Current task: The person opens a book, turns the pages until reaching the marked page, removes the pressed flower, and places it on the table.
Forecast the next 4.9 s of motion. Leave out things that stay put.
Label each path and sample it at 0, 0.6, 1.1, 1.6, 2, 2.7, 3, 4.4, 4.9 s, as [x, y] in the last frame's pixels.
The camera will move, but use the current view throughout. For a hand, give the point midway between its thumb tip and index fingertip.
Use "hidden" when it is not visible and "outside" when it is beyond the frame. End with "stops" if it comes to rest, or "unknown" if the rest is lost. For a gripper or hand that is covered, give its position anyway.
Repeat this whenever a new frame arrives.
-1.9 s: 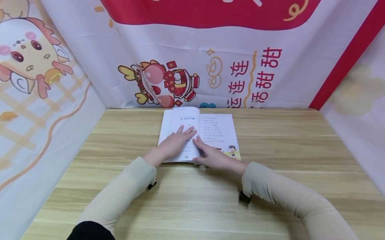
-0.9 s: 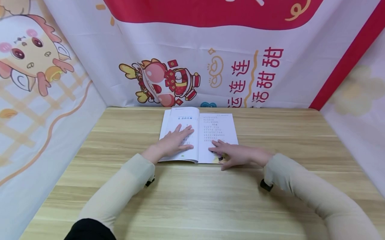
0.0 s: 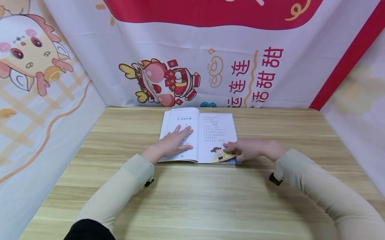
right hand: [226, 154] [219, 138] [216, 122] [198, 130] [193, 141] [193, 147] [193, 148] [222, 154] [228, 152]

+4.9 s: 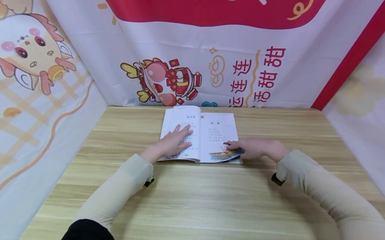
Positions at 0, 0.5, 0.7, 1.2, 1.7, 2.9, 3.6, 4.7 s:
right hand: [229, 152] [224, 146] [227, 149] [230, 150] [231, 151] [229, 129] [199, 133] [192, 145]

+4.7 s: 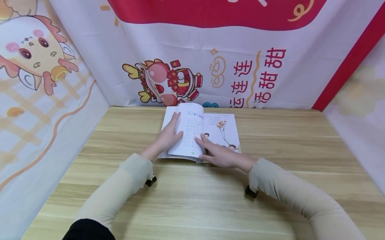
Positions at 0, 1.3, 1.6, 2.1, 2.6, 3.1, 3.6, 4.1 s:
orange pressed flower: [223, 129] [223, 129] [222, 129] [221, 129] [220, 129] [216, 131] stops
right hand: [193, 146] [223, 131] [224, 134] [221, 141] stops

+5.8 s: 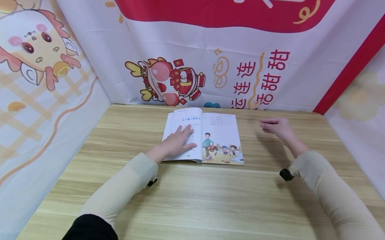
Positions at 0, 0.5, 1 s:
orange pressed flower: [257, 112] [265, 121] [264, 127]
right hand: [257, 122] [265, 129] [263, 135]

